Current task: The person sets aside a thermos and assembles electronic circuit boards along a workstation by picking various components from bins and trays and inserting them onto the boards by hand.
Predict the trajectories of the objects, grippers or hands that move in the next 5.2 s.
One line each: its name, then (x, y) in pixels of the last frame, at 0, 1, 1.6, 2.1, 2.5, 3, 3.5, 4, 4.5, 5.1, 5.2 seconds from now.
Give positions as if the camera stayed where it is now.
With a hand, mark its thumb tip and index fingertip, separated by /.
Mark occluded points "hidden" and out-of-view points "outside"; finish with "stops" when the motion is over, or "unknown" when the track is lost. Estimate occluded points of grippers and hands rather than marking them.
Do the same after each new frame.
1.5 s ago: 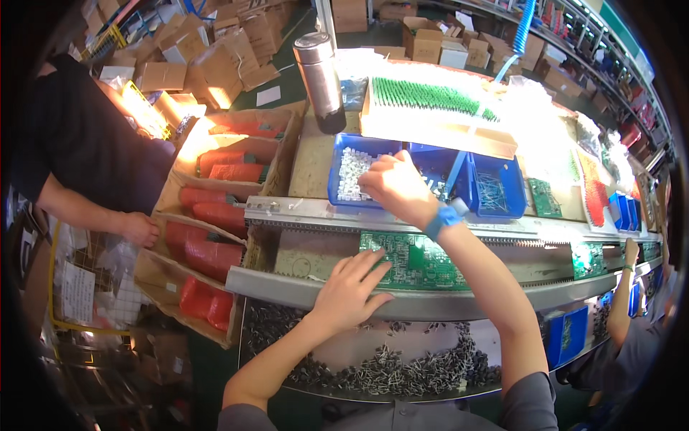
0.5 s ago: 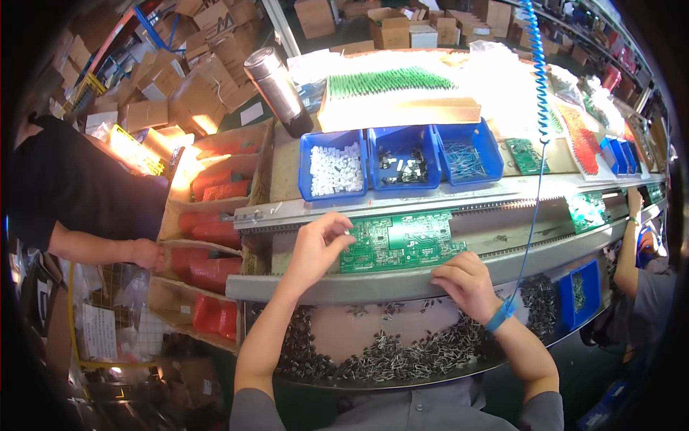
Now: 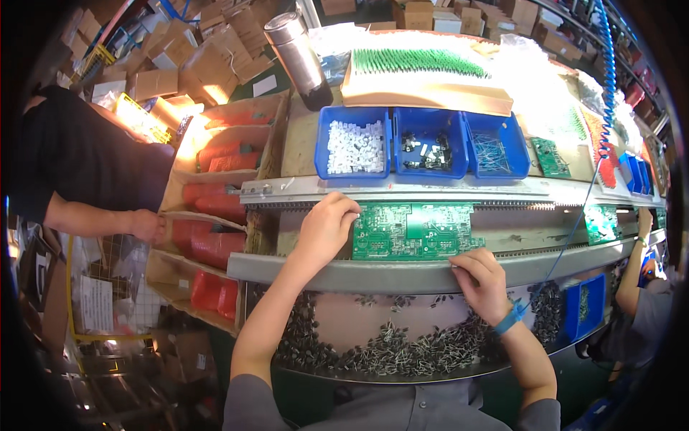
small black and silver component: hidden hidden hidden hidden hidden (410, 217) (416, 244) (443, 226) (435, 219) (429, 221) (429, 221)
small black and silver component: hidden hidden hidden hidden hidden hidden (399, 240) (381, 229) stops
left hand: (351, 213)/(354, 209) (358, 218)/(360, 207) (406, 280)/(405, 252) (403, 280)/(404, 252) (406, 280)/(407, 252) (402, 239)/(397, 218) (400, 248)/(406, 239) (380, 236)/(378, 232) (376, 232)/(377, 226) unknown
right hand: (457, 269)/(453, 262) (460, 263)/(458, 256) (433, 215)/(426, 211) (435, 176)/(431, 168) (436, 148)/(433, 151) (420, 218)/(411, 210) (425, 251)/(416, 240) (446, 230)/(440, 223) (444, 217)/(438, 212) (439, 217)/(432, 215) (438, 218)/(431, 215)

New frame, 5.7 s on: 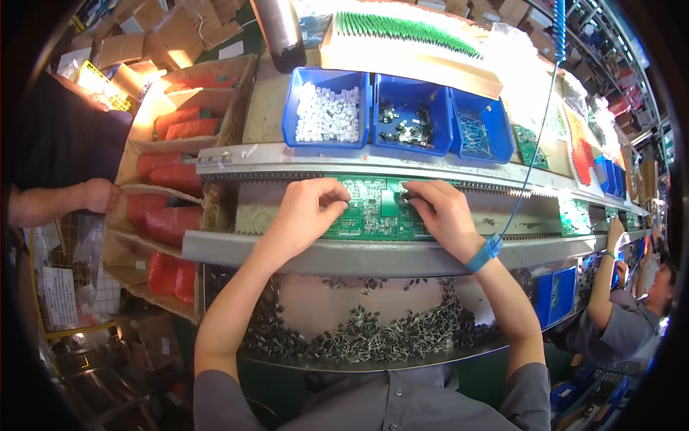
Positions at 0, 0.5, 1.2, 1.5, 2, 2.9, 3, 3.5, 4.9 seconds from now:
small black and silver component: (348, 201) (326, 187) (327, 187) (328, 187) (332, 187) (326, 191) (324, 190) hidden (329, 193)
left hand: (342, 204)/(342, 201) (319, 187)/(320, 182) (323, 188)/(323, 182) (322, 188)/(324, 183) (327, 188)/(329, 183) (319, 194)/(321, 187) (318, 194)/(320, 184) (339, 197)/(344, 184) (314, 176)/(319, 160)
right hand: (416, 201)/(407, 189) (424, 209)/(406, 192) (424, 207)/(407, 193) (426, 208)/(408, 193) (428, 209)/(410, 192) (477, 137)/(473, 136) (476, 136)/(472, 135) (465, 145)/(467, 144) (463, 125)/(464, 120)

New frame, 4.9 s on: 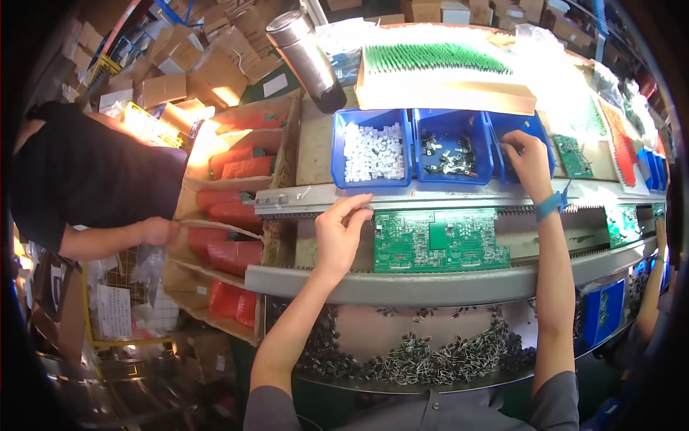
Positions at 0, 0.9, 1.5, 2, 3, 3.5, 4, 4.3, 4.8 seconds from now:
thin jumper wire: hidden (527, 133) (459, 209) (453, 213) (454, 217) (448, 215) (449, 215) (449, 215) hidden
left hand: (365, 212)/(369, 197) (358, 209)/(362, 194) (359, 207)/(363, 201) (365, 207)/(365, 201) (374, 212)/(375, 204) (382, 216)/(383, 207) stops
right hand: (504, 145)/(504, 139) (523, 139)/(525, 134) (468, 212)/(463, 205) (459, 213)/(456, 207) (462, 219)/(458, 214) (459, 220)/(453, 213) (460, 220)/(452, 212) (460, 219)/(453, 213) (459, 209)/(448, 197)

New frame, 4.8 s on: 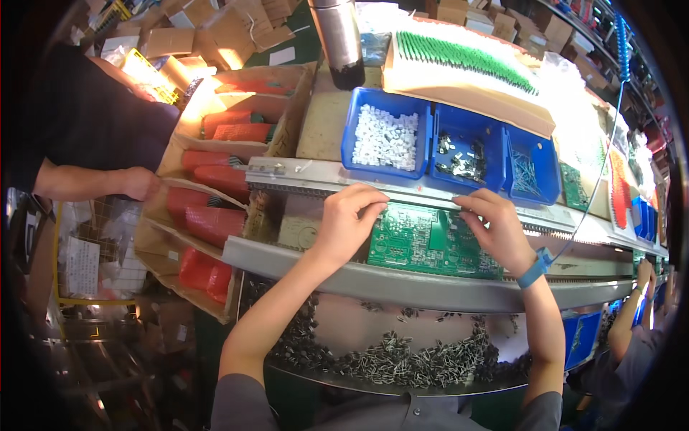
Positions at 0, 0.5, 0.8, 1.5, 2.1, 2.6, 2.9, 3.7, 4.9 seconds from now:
small green leaded component: hidden hidden hidden hidden hidden hidden hidden (437, 56) (429, 241)
left hand: (382, 205)/(384, 198) (391, 210)/(392, 205) (383, 209)/(387, 202) (380, 207)/(384, 201) (377, 210)/(381, 203) (407, 89)/(411, 83) (428, 61)/(427, 59) (436, 54)/(431, 52) (427, 242)/(423, 239)
right hand: (465, 214)/(455, 199) (414, 149)/(372, 103) (481, 229)/(472, 204) (485, 260)/(476, 242) (490, 210)/(486, 196) (461, 81)/(459, 75) (461, 74)/(459, 76) (508, 253)/(509, 249) (505, 255)/(506, 253)

